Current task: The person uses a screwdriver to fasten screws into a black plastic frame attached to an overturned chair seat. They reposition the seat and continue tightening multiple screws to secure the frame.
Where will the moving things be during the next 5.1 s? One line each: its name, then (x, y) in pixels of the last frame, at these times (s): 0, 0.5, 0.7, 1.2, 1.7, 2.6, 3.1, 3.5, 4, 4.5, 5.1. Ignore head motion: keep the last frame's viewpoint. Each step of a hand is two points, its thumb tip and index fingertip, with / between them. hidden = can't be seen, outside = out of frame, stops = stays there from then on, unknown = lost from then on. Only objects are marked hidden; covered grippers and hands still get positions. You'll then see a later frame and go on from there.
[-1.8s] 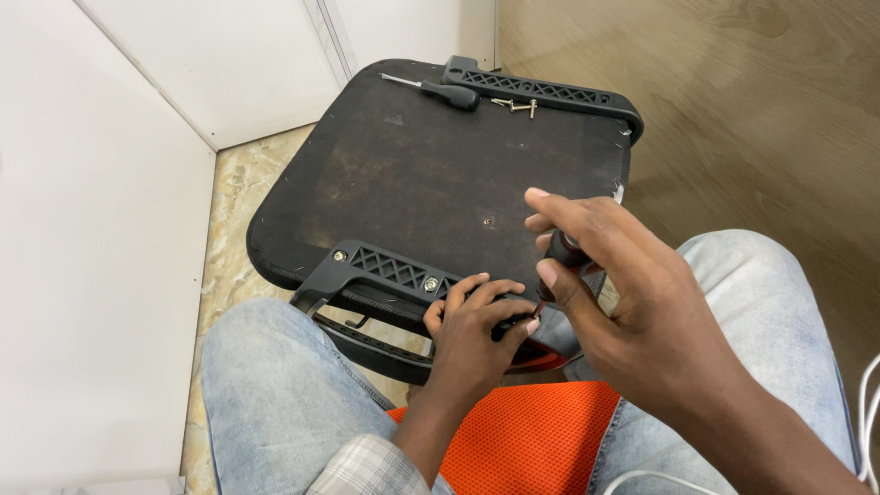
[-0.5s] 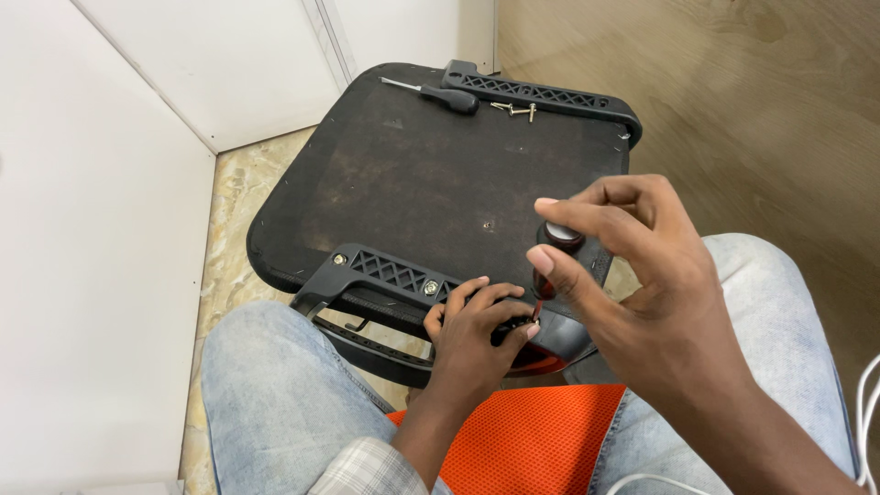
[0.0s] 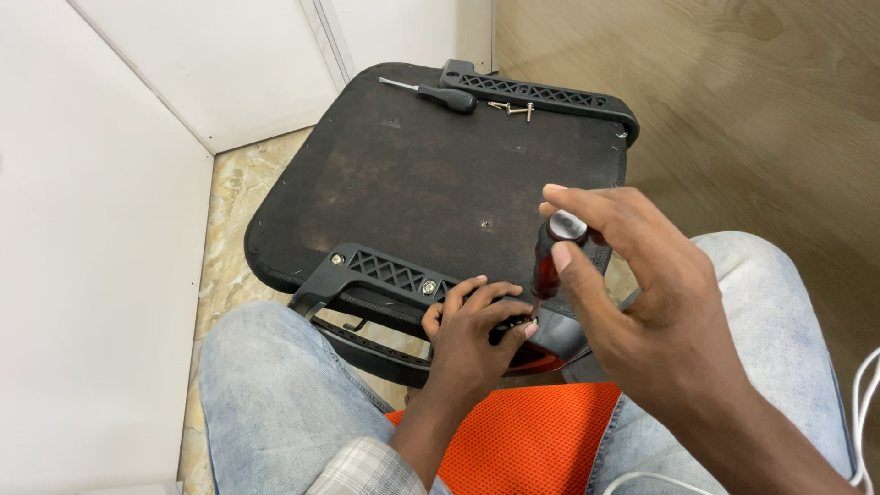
right hand: (559, 254)/(551, 202) (539, 264)/(538, 211) (554, 250)/(551, 203) (555, 245)/(556, 203) (549, 253)/(561, 210) (564, 232)/(553, 205) (535, 255)/(535, 208) (549, 255)/(551, 212) (541, 256)/(520, 215) (523, 261)/(521, 216) (526, 263)/(528, 215)

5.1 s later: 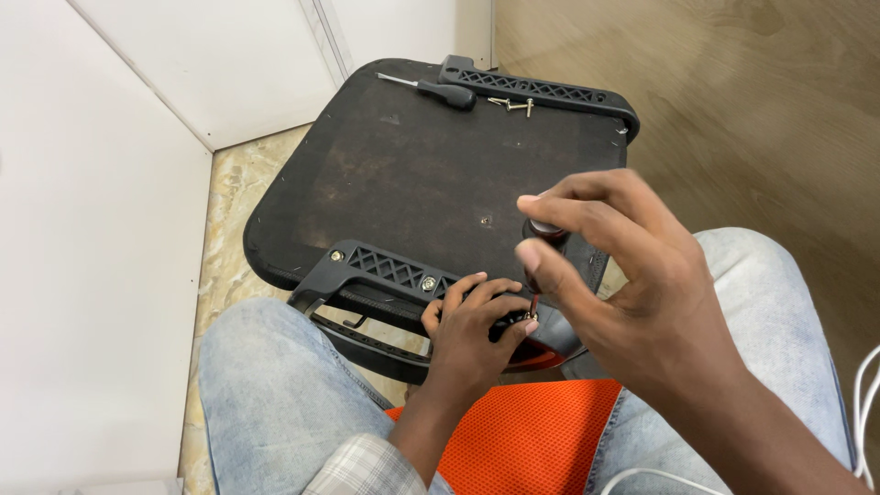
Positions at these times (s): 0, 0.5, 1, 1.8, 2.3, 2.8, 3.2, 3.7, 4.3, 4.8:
red and black screwdriver: (539, 256) (553, 257) (545, 251) (562, 255) (560, 262) (561, 252) (563, 262) (559, 262) (547, 257) (561, 260)
right hand: (526, 262)/(528, 214) (536, 255)/(546, 211) (550, 245)/(543, 204) (556, 255)/(550, 202) (548, 252)/(540, 205) (571, 236)/(560, 190) (549, 255)/(558, 209) (543, 257)/(548, 212) (559, 255)/(531, 216) (557, 250)/(546, 203)

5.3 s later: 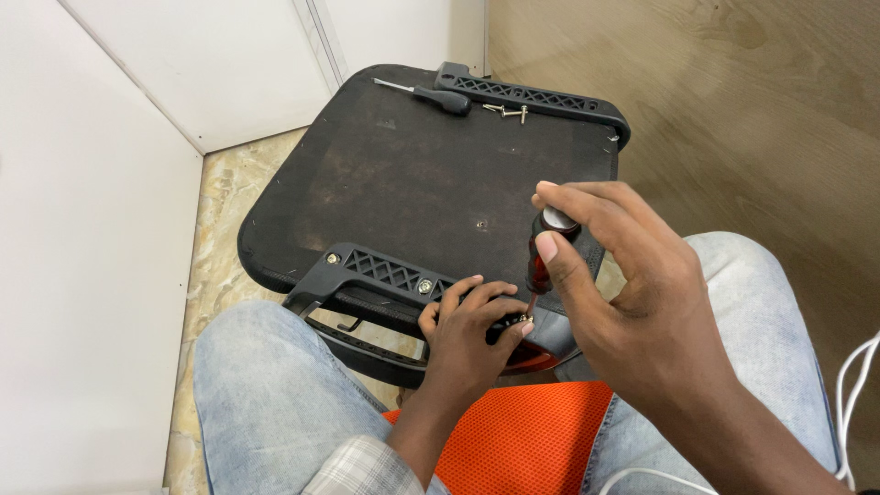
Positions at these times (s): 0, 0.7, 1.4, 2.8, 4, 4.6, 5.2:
red and black screwdriver: (545, 253) (545, 246) (545, 250) (559, 262) (562, 257) (551, 253) (559, 254)
right hand: (544, 246)/(539, 201) (550, 244)/(539, 194) (552, 242)/(543, 205) (537, 262)/(551, 220) (547, 252)/(554, 206) (542, 260)/(546, 209) (556, 252)/(557, 207)

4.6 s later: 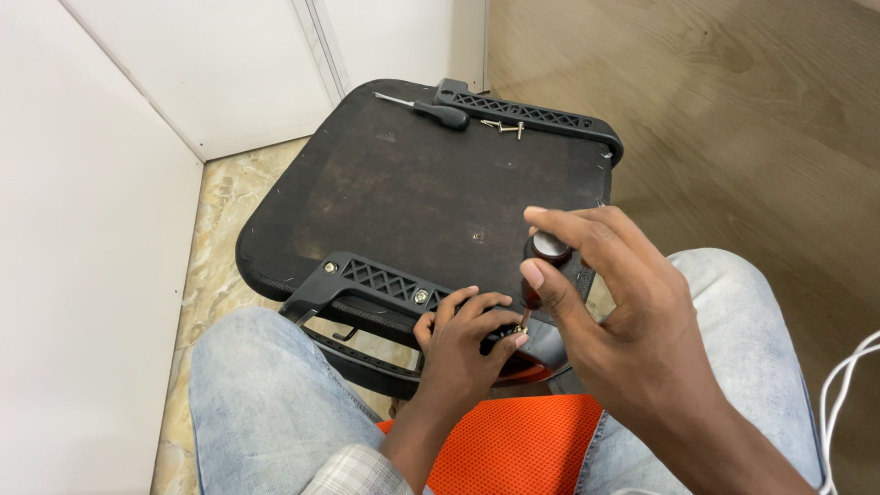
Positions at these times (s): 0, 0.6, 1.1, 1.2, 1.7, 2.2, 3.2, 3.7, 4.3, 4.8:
right hand: (531, 277)/(535, 228) (544, 270)/(545, 226) (573, 266)/(555, 222) (571, 264)/(554, 222) (566, 266)/(545, 223) (552, 266)/(545, 224) (533, 288)/(530, 234) (531, 283)/(522, 237) (527, 289)/(523, 247) (546, 277)/(530, 241)

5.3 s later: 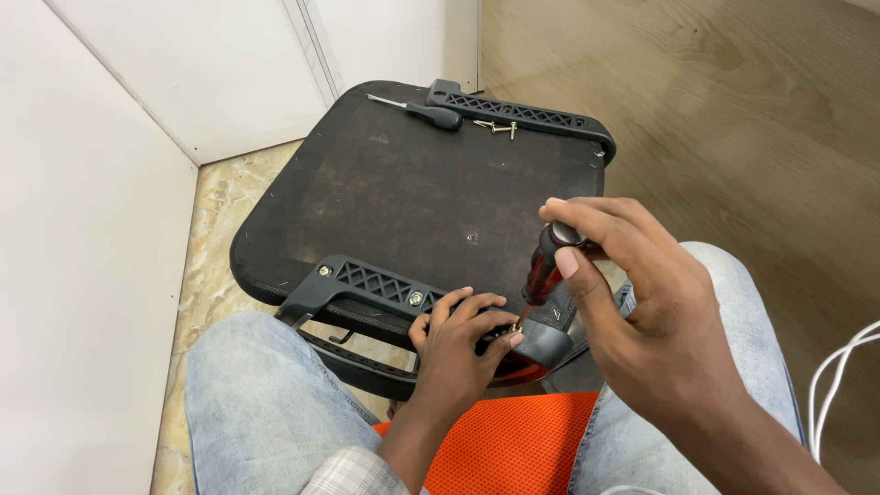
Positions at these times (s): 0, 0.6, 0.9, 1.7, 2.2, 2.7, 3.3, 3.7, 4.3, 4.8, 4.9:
red and black screwdriver: (547, 267) (547, 276) (549, 271) (540, 275) (538, 267) (537, 268) (510, 273) (502, 283) (527, 293) (538, 290) (538, 287)
small metal screw: (516, 329) (518, 329) (517, 330) (519, 326) (512, 328) (511, 335) (513, 323) (511, 322) (501, 313) hidden hidden
left hand: (521, 341)/(514, 329) (522, 341)/(516, 328) (522, 340)/(520, 314) (520, 338)/(517, 326) (516, 338)/(515, 326) (515, 345)/(509, 336) (510, 333)/(510, 324) (509, 332)/(510, 323) (500, 323)/(499, 310) stops
right hand: (564, 261)/(552, 222) (541, 281)/(545, 236) (559, 276)/(552, 229) (534, 275)/(532, 231) (522, 272)/(521, 221) (522, 253)/(515, 212) (517, 260)/(504, 218) (486, 274)/(485, 229) (518, 293)/(504, 244) (519, 307)/(515, 254) (517, 298)/(509, 250)

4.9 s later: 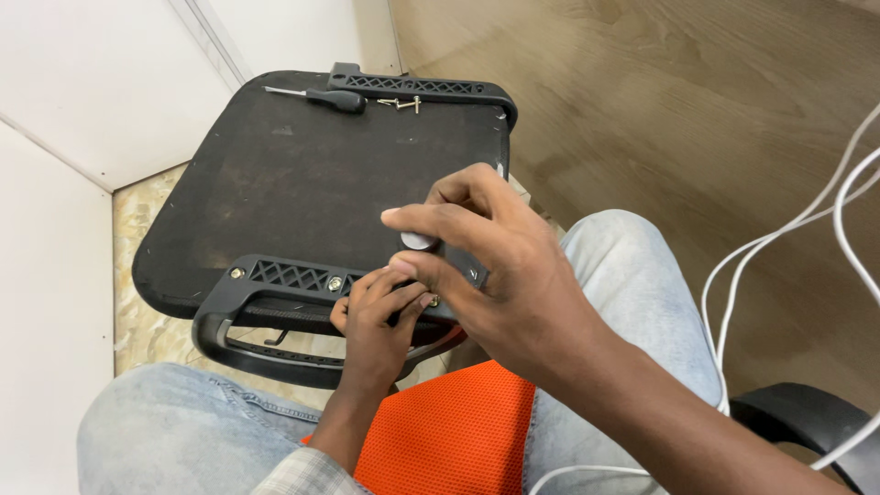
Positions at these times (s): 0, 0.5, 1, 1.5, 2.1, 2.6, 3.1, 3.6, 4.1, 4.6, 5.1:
red and black screwdriver: (421, 249) (405, 227) (400, 217) (418, 218) (417, 221) (409, 237) (407, 229) (404, 239) (384, 233) (406, 237) (396, 234)
left hand: (430, 303)/(427, 290) (429, 308)/(423, 294) (457, 306)/(446, 293) (444, 313)/(438, 312) (452, 314)/(448, 299) (449, 318)/(445, 314) (452, 313)/(450, 302) (452, 308)/(452, 301) (451, 314)/(453, 302) (452, 312)/(451, 300) (452, 305)/(452, 293)
right hand: (402, 263)/(387, 217) (399, 243)/(375, 202) (400, 239)/(378, 202) (389, 240)/(386, 188) (424, 222)/(399, 179) (386, 253)/(378, 210) (411, 240)/(385, 194) (382, 255)/(376, 215) (388, 254)/(362, 215) (378, 250)/(363, 213) (397, 250)/(367, 211)

